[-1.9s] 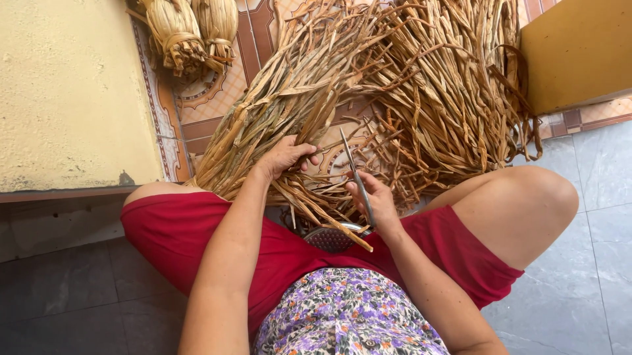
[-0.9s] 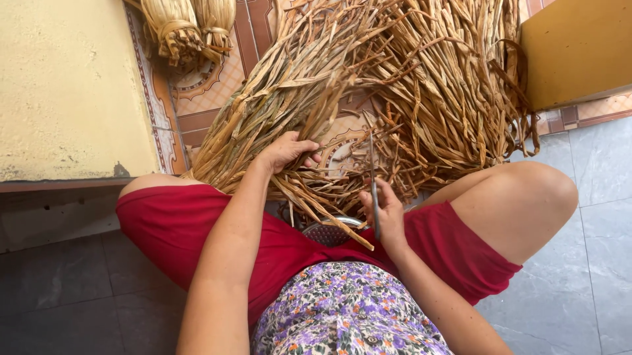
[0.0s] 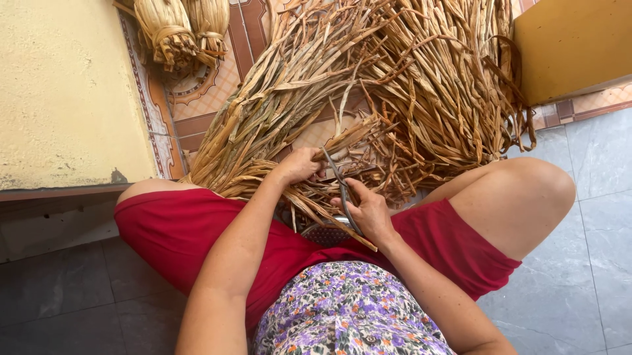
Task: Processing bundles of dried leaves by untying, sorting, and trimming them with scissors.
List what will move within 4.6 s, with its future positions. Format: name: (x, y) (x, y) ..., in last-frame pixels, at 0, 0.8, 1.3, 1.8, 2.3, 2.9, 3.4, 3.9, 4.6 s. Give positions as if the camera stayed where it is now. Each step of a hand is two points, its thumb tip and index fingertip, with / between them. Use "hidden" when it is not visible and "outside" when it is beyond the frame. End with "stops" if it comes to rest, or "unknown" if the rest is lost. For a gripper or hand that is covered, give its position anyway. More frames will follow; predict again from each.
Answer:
metal scissors: (342, 186) (357, 181) (370, 189) (367, 181) (405, 169) (384, 178) (390, 175) (392, 183) (397, 180)
bunch of dried leaves: (336, 144) (334, 139) (337, 145) (340, 154) (339, 138) (328, 114) (327, 127) (326, 127) (337, 150)
left hand: (324, 163)/(324, 168) (328, 144)/(329, 161) (328, 145)/(326, 165) (336, 163)/(338, 162) (347, 159)/(340, 154) (329, 128)/(337, 124) (320, 138)/(325, 139) (321, 139)/(328, 138) (332, 161)/(340, 157)
right hand: (334, 200)/(346, 179) (346, 193)/(360, 171) (355, 193)/(360, 178) (353, 191)/(365, 166) (393, 170)/(393, 163) (374, 186)/(372, 170) (382, 182)/(377, 170) (385, 191)/(379, 178) (385, 185)/(387, 171)

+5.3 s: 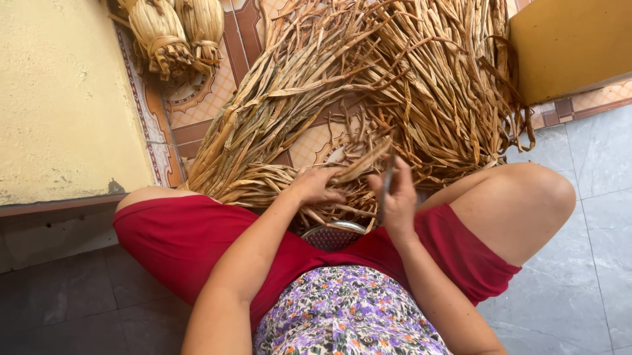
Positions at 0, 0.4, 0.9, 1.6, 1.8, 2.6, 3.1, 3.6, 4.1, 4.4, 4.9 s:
metal scissors: (386, 183) (317, 193) (317, 224) (316, 222) (319, 218) (331, 188) (317, 184) (367, 186) (372, 187) (355, 181) (369, 177)
bunch of dried leaves: (351, 172) (350, 187) hidden hidden hidden hidden hidden hidden hidden hidden hidden
bunch of dried leaves: hidden hidden (261, 90) (288, 105) (328, 166) (299, 124) (307, 134) (313, 134) (298, 110) (302, 117) (311, 131)
left hand: (345, 202)/(344, 171) (300, 147)/(308, 145) (260, 102)/(256, 99) (301, 147)/(291, 130) (303, 192)/(303, 185) (299, 154)/(298, 146) (301, 168)/(301, 151) (315, 168)/(311, 158) (300, 124)/(304, 124) (303, 134)/(304, 132) (306, 152)/(305, 150)
right hand: (372, 175)/(383, 159) (326, 209)/(325, 186) (321, 233)/(310, 214) (321, 231)/(311, 212) (322, 227)/(314, 209) (330, 209)/(338, 179) (316, 204)/(322, 176) (356, 199)/(362, 177) (363, 199)/(367, 177) (345, 196)/(349, 170) (360, 184)/(357, 163)

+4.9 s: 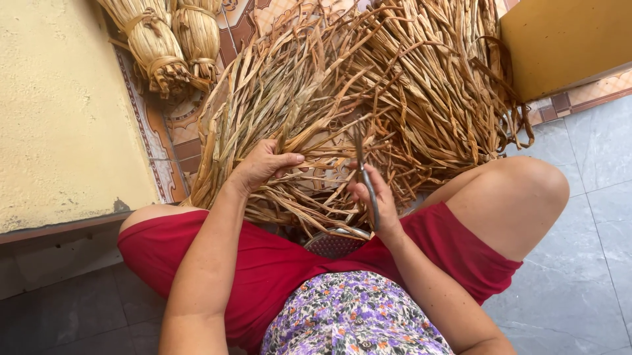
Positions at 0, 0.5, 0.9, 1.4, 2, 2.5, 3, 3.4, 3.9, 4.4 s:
metal scissors: (364, 177) (379, 170) (359, 183) (363, 178) (353, 190) (358, 183) (378, 177) (350, 190) (355, 181) (363, 185)
bunch of dried leaves: (304, 136) (302, 138) (307, 138) (309, 141) (304, 135) (306, 138) (286, 116) (282, 113) (292, 128) (277, 118)
left hand: (301, 157)/(300, 155) (300, 159)/(300, 159) (308, 160)/(309, 154) (307, 161)/(312, 156) (305, 156)/(312, 140) (308, 159)/(314, 146) (287, 136)/(289, 120) (284, 130)/(283, 120) (292, 147)/(295, 137) (279, 134)/(282, 125)
right hand: (356, 185)/(353, 164) (369, 181)/(367, 164) (352, 195)/(350, 176) (356, 189)/(355, 173) (348, 202)/(342, 186) (355, 195)/(348, 184) (372, 186)/(367, 174) (353, 196)/(340, 189) (358, 186)/(342, 177) (367, 187)/(350, 186)

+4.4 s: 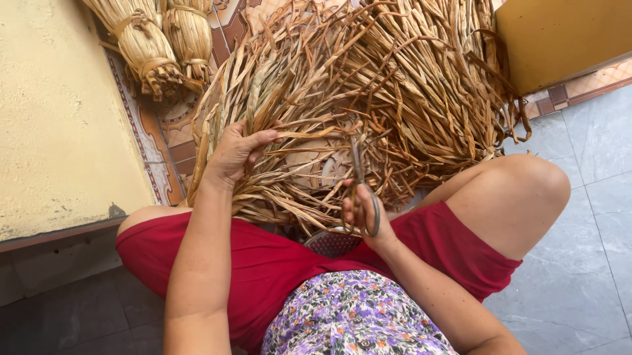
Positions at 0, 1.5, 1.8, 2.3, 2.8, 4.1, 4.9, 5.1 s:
metal scissors: (359, 182) (360, 169) (371, 168) (369, 175) (337, 185) (338, 194) (322, 171) (347, 159)
bunch of dried leaves: (272, 116) (288, 144) (295, 150) (308, 174) (325, 198) hidden hidden hidden
small bunch of dried leaves: hidden hidden hidden hidden hidden (291, 134) (297, 137) (301, 143)
left hand: (274, 132)/(276, 124) (282, 164)/(287, 165) (287, 171)/(293, 172) (303, 193)/(291, 198) (328, 202)/(310, 194) (277, 142)/(277, 140) (284, 153)/(287, 144) (293, 158)/(292, 145)
right hand: (364, 184)/(347, 184) (346, 181)/(350, 159) (364, 176)/(356, 166) (363, 182)/(354, 178) (329, 188)/(336, 166) (328, 201)/(330, 179) (316, 177)/(316, 166) (337, 168)/(333, 162)

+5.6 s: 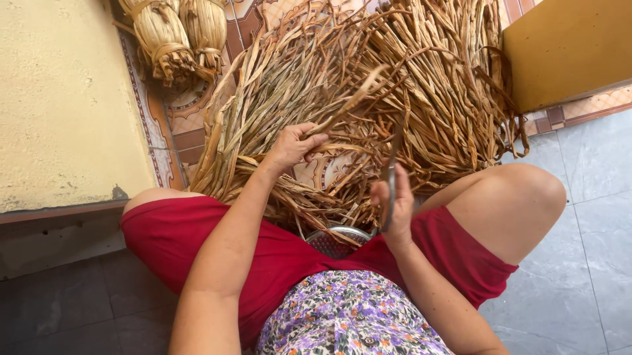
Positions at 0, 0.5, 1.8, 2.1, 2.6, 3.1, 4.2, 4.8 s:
metal scissors: (391, 172) (355, 178) (398, 164) (387, 168) (338, 172) (358, 175) (363, 183) (391, 167)
small bunch of dried leaves: (330, 123) (331, 127) (328, 145) (292, 112) (290, 114) (295, 120) (319, 149) (304, 134)
left hand: (326, 139)/(329, 136) (326, 141)/(328, 140) (328, 169)/(326, 155) (300, 121)/(305, 115) (294, 124)/(299, 120) (288, 120)/(298, 124) (314, 154)/(322, 148) (291, 134)/(302, 131)
right hand: (381, 182)/(386, 161) (345, 191)/(356, 166) (388, 169)/(391, 155) (377, 178)/(382, 158) (346, 188)/(327, 166) (348, 189)/(354, 156) (365, 200)/(352, 180) (390, 171)/(377, 162)

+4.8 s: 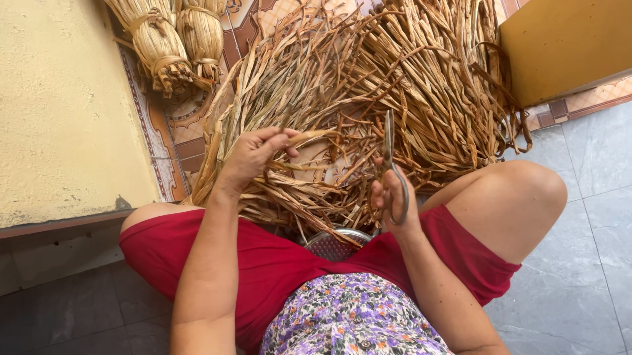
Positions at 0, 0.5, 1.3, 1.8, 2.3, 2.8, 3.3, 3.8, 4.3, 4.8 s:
metal scissors: (390, 168) (346, 173) (381, 170) (396, 163) (328, 184) (365, 179) (314, 228) (316, 226) (318, 217) (351, 196)
small bunch of dried leaves: (301, 138) (299, 140) (312, 152) (342, 182) hidden hidden hidden hidden hidden hidden
bunch of dried leaves: hidden hidden hidden hidden hidden hidden (287, 115) (285, 114) (323, 149) (289, 122)
left hand: (288, 138)/(299, 135) (280, 139)/(295, 135) (288, 151)/(298, 152) (332, 184)/(330, 187) (320, 176)/(317, 171) (299, 190)/(293, 185) (293, 151)/(280, 129) (277, 137)/(269, 131) (310, 173)/(313, 171) (289, 142)/(294, 148)
right hand: (388, 172)/(376, 162) (354, 181)/(334, 172) (365, 179)/(372, 157) (380, 173)/(386, 155) (327, 185)/(328, 169) (359, 174)/(361, 168) (316, 220)/(310, 207) (310, 226)/(306, 214) (318, 222)/(316, 210) (354, 210)/(357, 189)

